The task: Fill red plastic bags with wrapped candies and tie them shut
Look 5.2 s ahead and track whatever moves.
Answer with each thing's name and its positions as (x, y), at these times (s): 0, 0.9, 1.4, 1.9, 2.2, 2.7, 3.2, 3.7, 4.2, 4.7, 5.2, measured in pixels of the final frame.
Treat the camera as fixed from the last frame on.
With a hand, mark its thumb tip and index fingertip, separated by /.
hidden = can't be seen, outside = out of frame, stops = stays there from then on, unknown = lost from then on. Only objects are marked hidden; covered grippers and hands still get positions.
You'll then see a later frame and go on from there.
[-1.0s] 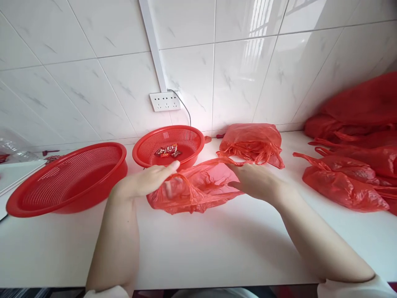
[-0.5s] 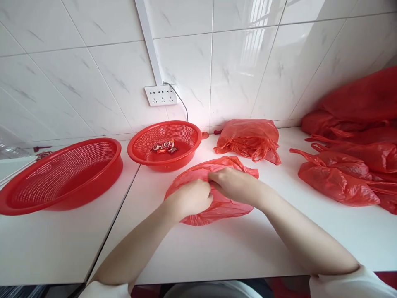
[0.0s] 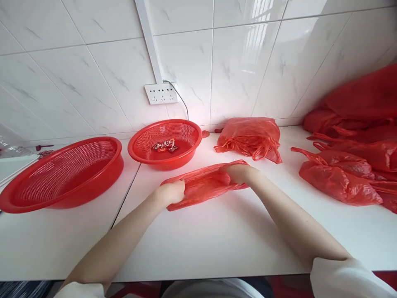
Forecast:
open red plastic bag: (205, 185) (204, 187) (195, 193) (198, 191) (203, 201) (197, 205) stops
small red plastic colander: (165, 144) (165, 144) (165, 144) (165, 144) (163, 142) (171, 131) (175, 130) (183, 131) (177, 133) stops
red and white wrapped candy: hidden hidden hidden hidden hidden (183, 152) (189, 158) (192, 157) (200, 159) (196, 152) (197, 156)
left hand: (185, 197)/(184, 190) (189, 200)/(192, 175) (189, 200)/(187, 176) (175, 171)/(178, 174) (165, 161)/(174, 165) (175, 172)/(180, 172) (178, 174)/(182, 175) (179, 176)/(185, 172) (176, 176)/(188, 175) stops

